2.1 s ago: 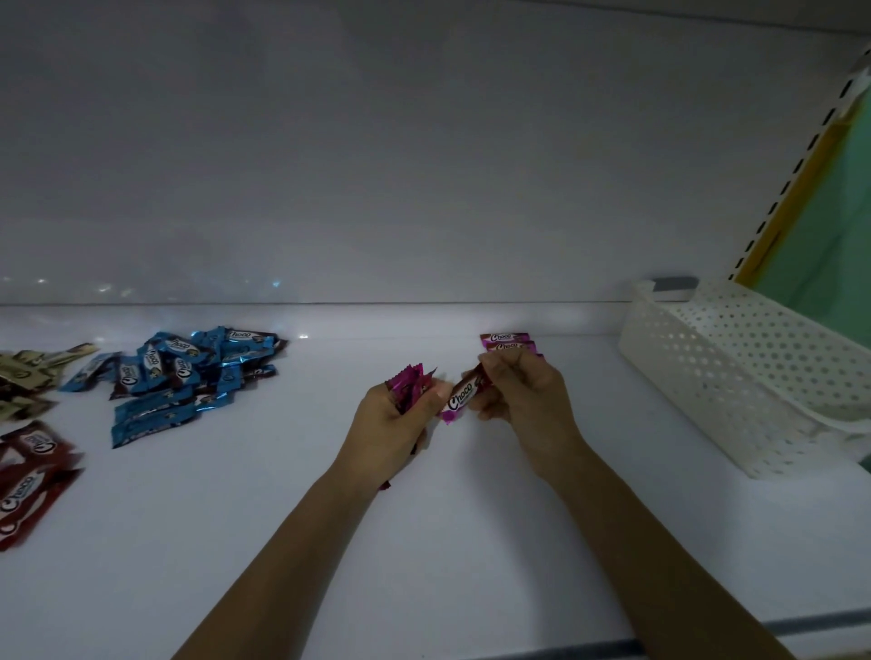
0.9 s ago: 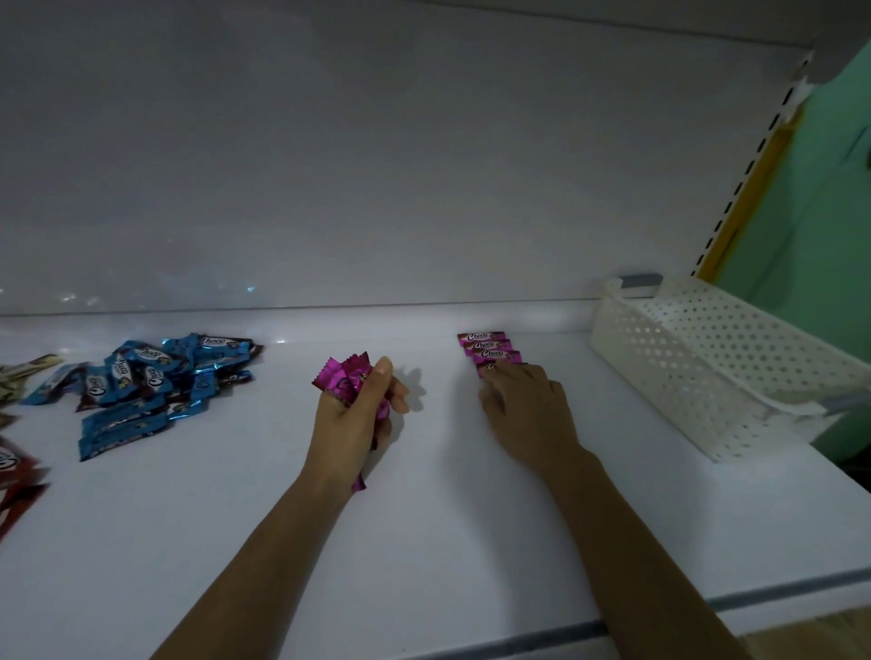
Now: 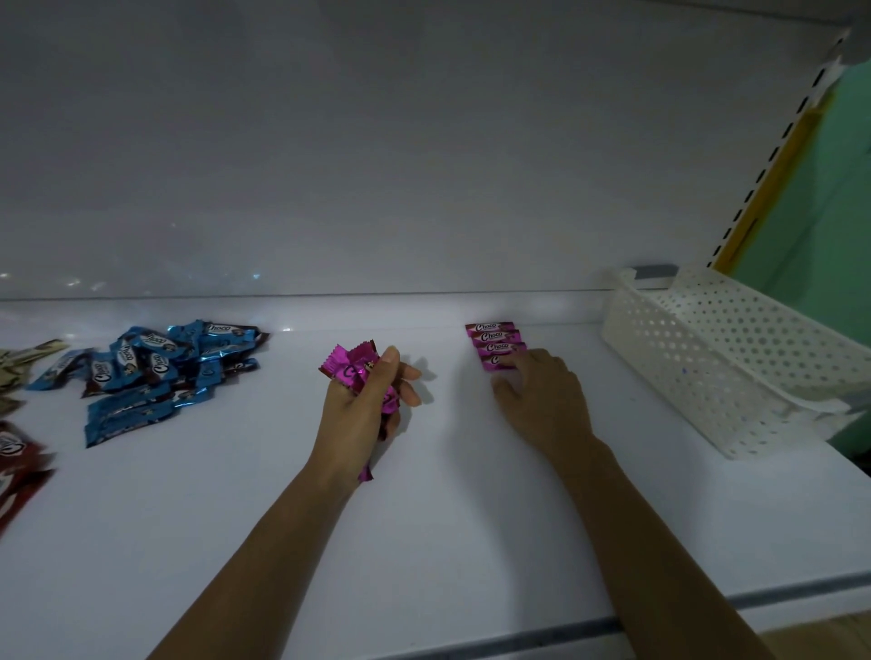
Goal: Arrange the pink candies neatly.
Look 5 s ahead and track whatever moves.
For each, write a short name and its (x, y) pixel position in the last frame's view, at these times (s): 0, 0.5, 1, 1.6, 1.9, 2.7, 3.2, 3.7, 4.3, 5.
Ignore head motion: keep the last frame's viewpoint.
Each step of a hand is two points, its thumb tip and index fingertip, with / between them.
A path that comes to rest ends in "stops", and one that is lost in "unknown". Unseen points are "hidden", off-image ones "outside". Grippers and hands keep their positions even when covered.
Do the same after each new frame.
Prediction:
pink Choco candy: hidden (411, 388) (462, 465) (467, 369) (455, 367) (453, 389) (455, 391) (513, 394) (510, 374) hidden
bunch of pink candies: (358, 373) (406, 395) (390, 365) (383, 362) (387, 363) (409, 383) (407, 379) (400, 376) (402, 377) (416, 389)
left hand: (386, 352)/(413, 378) (443, 416)/(448, 417) (410, 370)/(421, 413) (405, 363)/(409, 408) (399, 355)/(418, 404) (426, 393)/(438, 405) (424, 386)/(429, 419) (416, 377)/(423, 404) (424, 374)/(430, 396) (444, 383)/(449, 423)
right hand: (499, 372)/(506, 355) (403, 390)/(398, 379) (439, 391)/(459, 396) (473, 371)/(458, 382) (463, 381)/(457, 370) (467, 371)/(460, 381) (449, 405)/(445, 376) (527, 398)/(514, 379) (485, 394)/(489, 372) (487, 369)/(480, 377)

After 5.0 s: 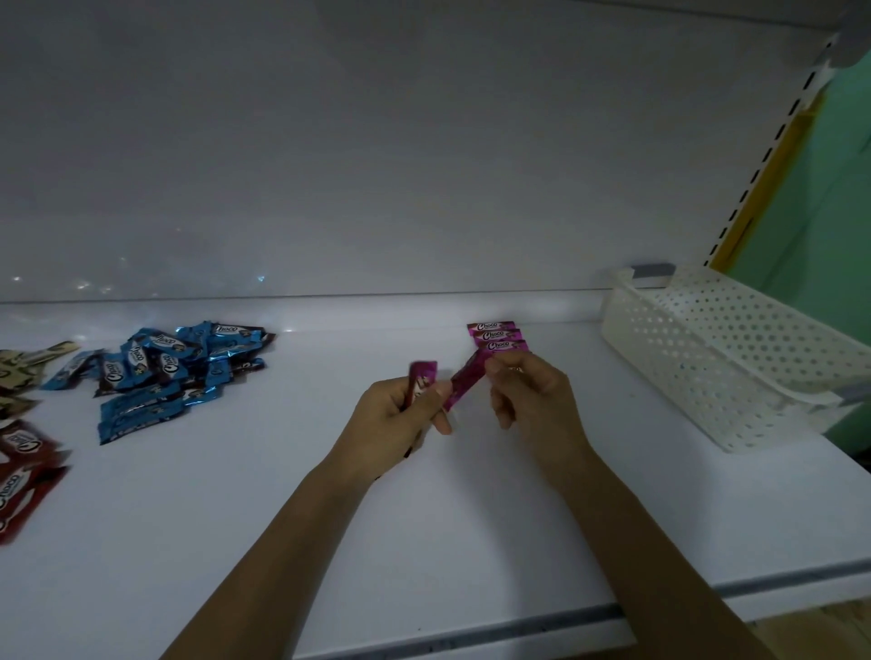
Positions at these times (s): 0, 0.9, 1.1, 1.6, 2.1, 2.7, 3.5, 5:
pink Choco candy: (465, 377) (450, 376) (459, 383) (470, 413) (435, 347) (444, 332) stops
pink Choco candy: (421, 381) (394, 373) (407, 381) (376, 361) (360, 353) (364, 353) (365, 353) (434, 363)
bunch of pink candies: (421, 385) (394, 379) (407, 384) (377, 369) (362, 360) (365, 361) (365, 361) (371, 466)
left hand: (447, 379)/(452, 418) (438, 397)/(430, 392) (448, 401)/(432, 406) (393, 352)/(420, 382) (379, 348)/(409, 371) (379, 350)/(409, 375) (382, 351)/(412, 374) (373, 352)/(401, 368)
right hand: (490, 365)/(482, 374) (470, 388)/(468, 383) (473, 378)/(475, 371) (485, 393)/(484, 380) (416, 367)/(432, 353) (416, 358)/(426, 332) (415, 359)/(425, 336) (458, 355)/(451, 369)

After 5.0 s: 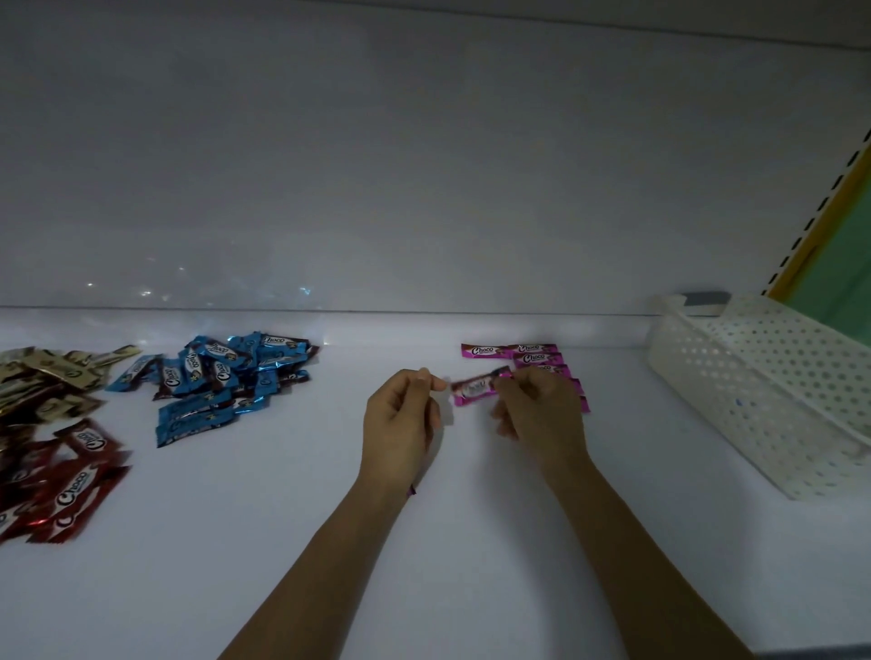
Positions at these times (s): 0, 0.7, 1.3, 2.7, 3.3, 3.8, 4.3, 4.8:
pink Choco candy: (479, 386) (486, 368) stops
pink Choco candy: hidden hidden hidden hidden (451, 369) (447, 383) (466, 400) (488, 437)
pink Choco candy: hidden hidden hidden hidden (420, 400) (400, 432) (421, 417) (409, 410)
bunch of pink candies: (412, 487) (415, 489) (415, 489) (383, 419) hidden hidden hidden hidden
left hand: (417, 372)/(446, 389) (426, 374)/(449, 394) (425, 374)/(451, 396) (371, 363)/(405, 362) (421, 384)/(433, 374) (426, 370)/(443, 389) (460, 399)/(465, 372) (430, 388)/(439, 380)
right hand: (502, 379)/(494, 393) (456, 395)/(462, 372) (461, 388)/(464, 366) (388, 426)/(393, 383) (467, 382)/(470, 373) (471, 393)/(459, 386) (474, 384)/(466, 384) (488, 384)/(490, 386)

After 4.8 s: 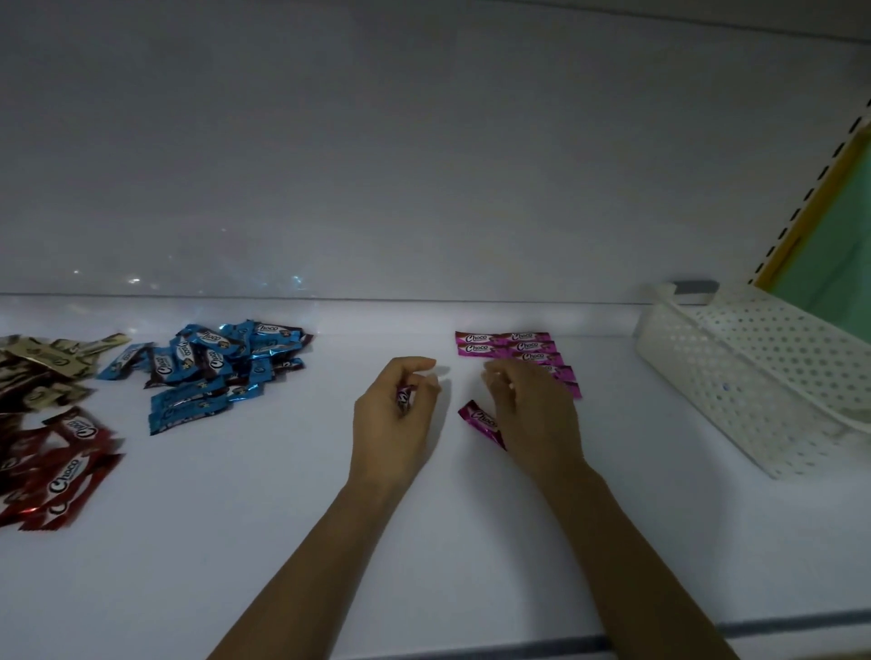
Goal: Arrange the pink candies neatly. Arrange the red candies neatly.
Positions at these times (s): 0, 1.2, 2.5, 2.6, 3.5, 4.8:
pink Choco candy: (483, 423) (482, 363) hidden hidden (487, 360) (487, 360)
pink Choco candy: (406, 396) (396, 395) (474, 382) (473, 383) (488, 376) (494, 372)
left hand: (426, 374)/(435, 366) (406, 390)/(418, 358) (472, 403)/(474, 392) (474, 403)/(482, 399) (427, 373)/(430, 365) (221, 460)/(230, 432)
right hand: (483, 371)/(484, 373) (441, 394)/(458, 358) (489, 356)/(484, 360) (485, 354)/(478, 360) (455, 402)/(469, 372) (258, 470)/(241, 435)

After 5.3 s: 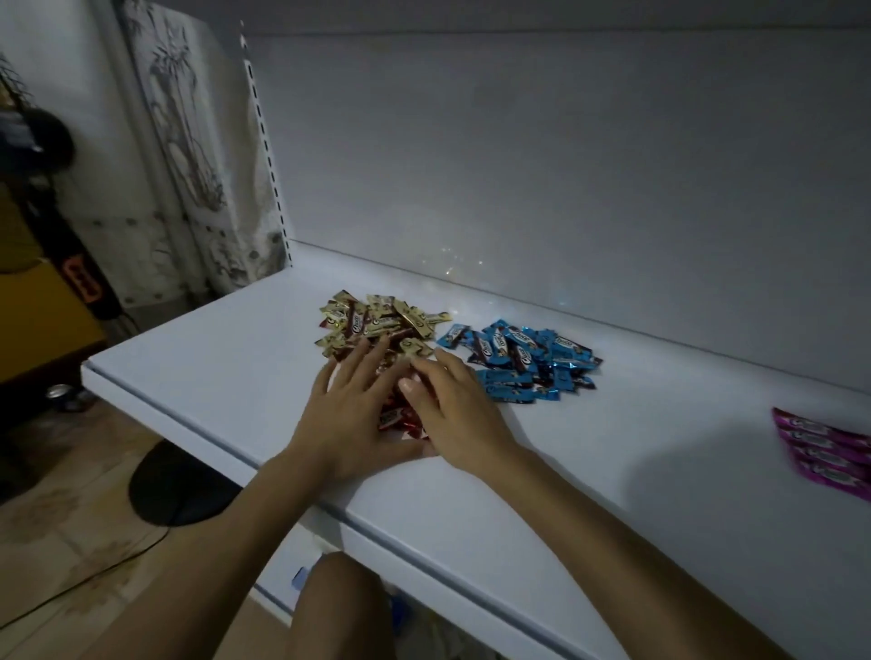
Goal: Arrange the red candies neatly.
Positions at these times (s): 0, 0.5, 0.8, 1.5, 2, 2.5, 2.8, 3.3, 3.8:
bunch of red candies: (399, 412) (411, 406) (437, 409) (411, 366) (461, 372) (653, 436) (629, 439) (609, 423) (599, 427)
red Choco candy: hidden hidden hidden hidden (468, 304) (823, 440) (772, 524) (714, 465) (711, 395)
left hand: (437, 439)/(413, 353) (436, 425)/(423, 365) (452, 424)/(439, 377) (410, 362)/(404, 353) (459, 327)/(465, 337) (727, 417)/(731, 438) (714, 423)/(723, 434) (682, 398)/(692, 407) (668, 391)/(672, 399)
right hand: (405, 378)/(410, 351) (408, 363)/(408, 345) (431, 355)/(427, 337) (447, 355)/(437, 339) (471, 323)/(459, 319) (820, 443)/(827, 437) (822, 573)/(783, 530) (723, 483)/(707, 459) (693, 412)/(699, 390)

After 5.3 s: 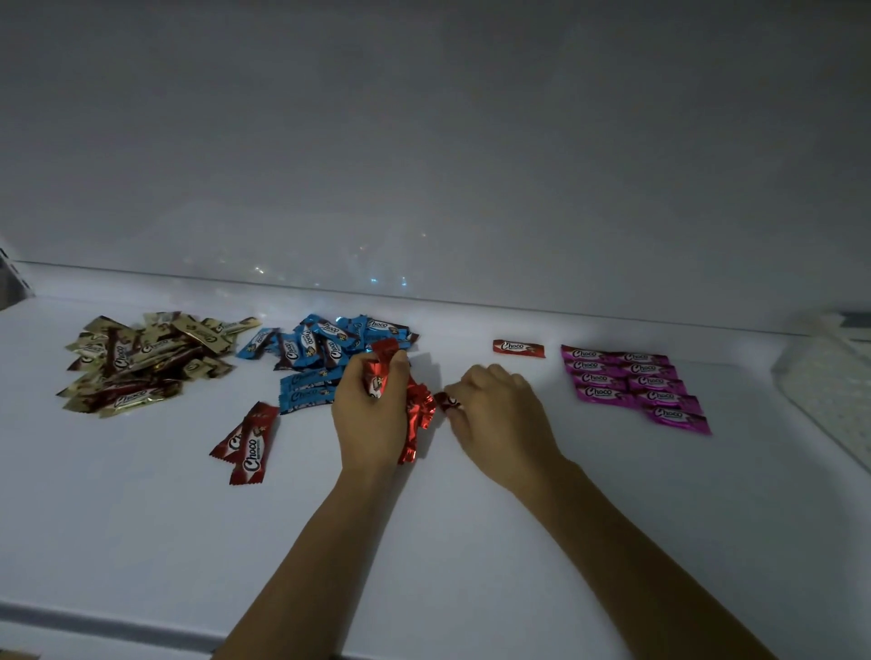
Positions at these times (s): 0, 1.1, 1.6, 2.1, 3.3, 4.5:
bunch of red candies: (404, 399) (407, 395) (442, 420) (416, 410) stops
red Choco candy: (448, 399) (459, 339) (465, 343) stops
red Choco candy: hidden hidden (472, 373) (476, 368) (465, 406) (464, 354)
left hand: (396, 352)/(401, 362) (398, 350)/(401, 352) (469, 382)/(457, 380) (418, 357)/(418, 362) (411, 357)/(412, 358) (410, 354)/(417, 367)
right hand: (457, 417)/(456, 406) (434, 357)/(444, 334) (480, 361)/(470, 366) (479, 375)/(487, 350) (459, 413)/(466, 395) (421, 416)/(426, 398)

